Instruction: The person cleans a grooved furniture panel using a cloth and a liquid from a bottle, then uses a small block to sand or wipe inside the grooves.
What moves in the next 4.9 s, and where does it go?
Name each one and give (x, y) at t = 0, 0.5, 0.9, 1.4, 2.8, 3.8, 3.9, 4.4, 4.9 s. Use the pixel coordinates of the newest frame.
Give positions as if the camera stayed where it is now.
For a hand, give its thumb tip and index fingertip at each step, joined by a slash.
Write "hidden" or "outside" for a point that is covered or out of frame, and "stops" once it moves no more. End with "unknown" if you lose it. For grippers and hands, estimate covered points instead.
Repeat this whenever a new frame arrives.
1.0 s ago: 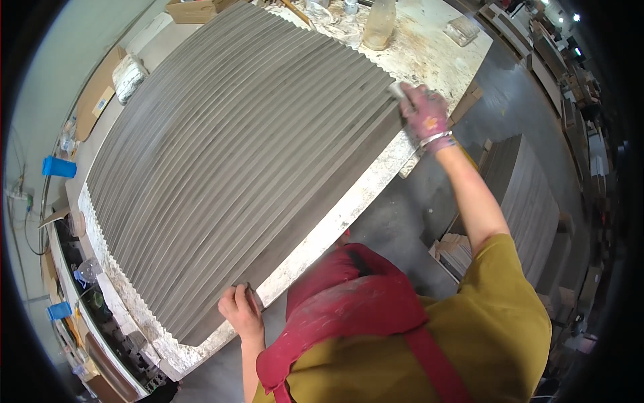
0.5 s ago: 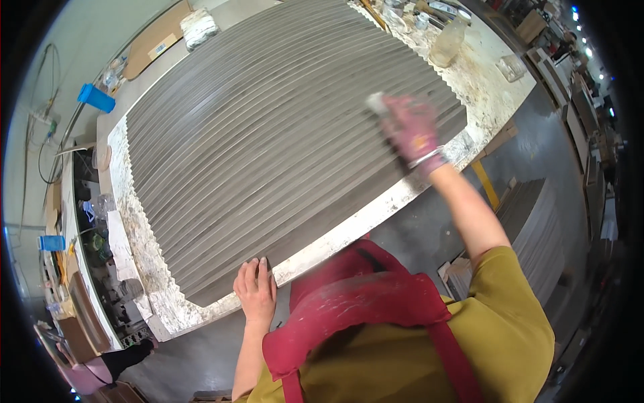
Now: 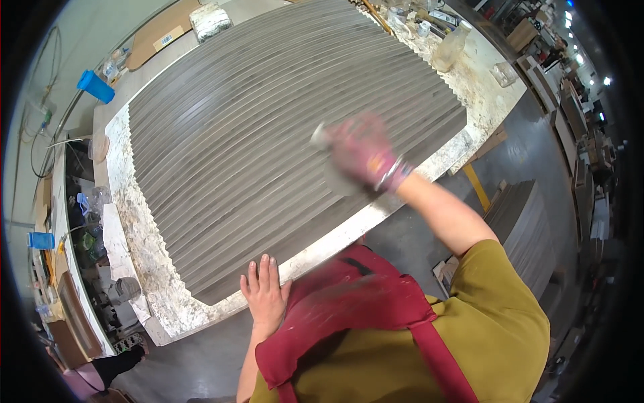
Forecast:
small white sanding block: (321, 136) (230, 228) (211, 214) (334, 80) (381, 38) (301, 145) (239, 218) (301, 192) (341, 163)
right hand: (350, 134)/(347, 122) (258, 206)/(244, 192) (233, 180)/(234, 177) (344, 88)/(341, 79) (382, 48)/(379, 36) (305, 172)/(295, 150) (271, 211)/(260, 192) (322, 207)/(310, 189) (344, 188)/(341, 165)

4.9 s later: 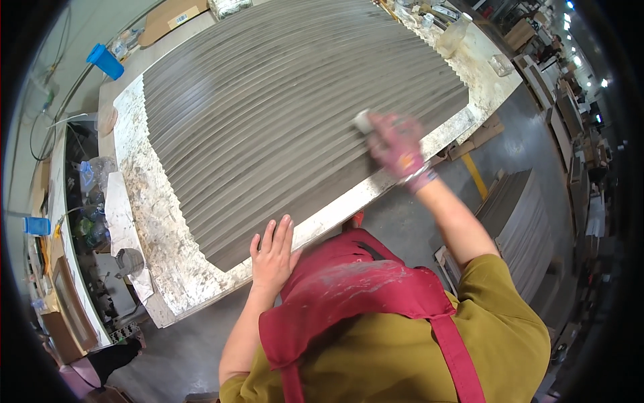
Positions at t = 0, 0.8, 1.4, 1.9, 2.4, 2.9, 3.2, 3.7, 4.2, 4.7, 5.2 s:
small white sanding block: (364, 122) (329, 165) (258, 180) (232, 210) (209, 261) (185, 208) (187, 179) (204, 222) (221, 185) (294, 102) (289, 132)
left hand: (297, 251)/(288, 224) (291, 256)/(278, 233) (283, 270)/(266, 248) (233, 262)/(201, 252) (238, 257)/(218, 248) (238, 254)/(214, 247) (237, 256)/(215, 248) (236, 259)/(214, 251) stops
right hand: (367, 145)/(365, 124) (365, 159)/(355, 136) (280, 201)/(260, 187) (252, 209)/(236, 199) (226, 250)/(214, 246) (208, 218)/(188, 213) (201, 193)/(194, 185) (228, 209)/(209, 206) (243, 189)/(225, 176) (302, 119)/(291, 104) (310, 131)/(290, 122)

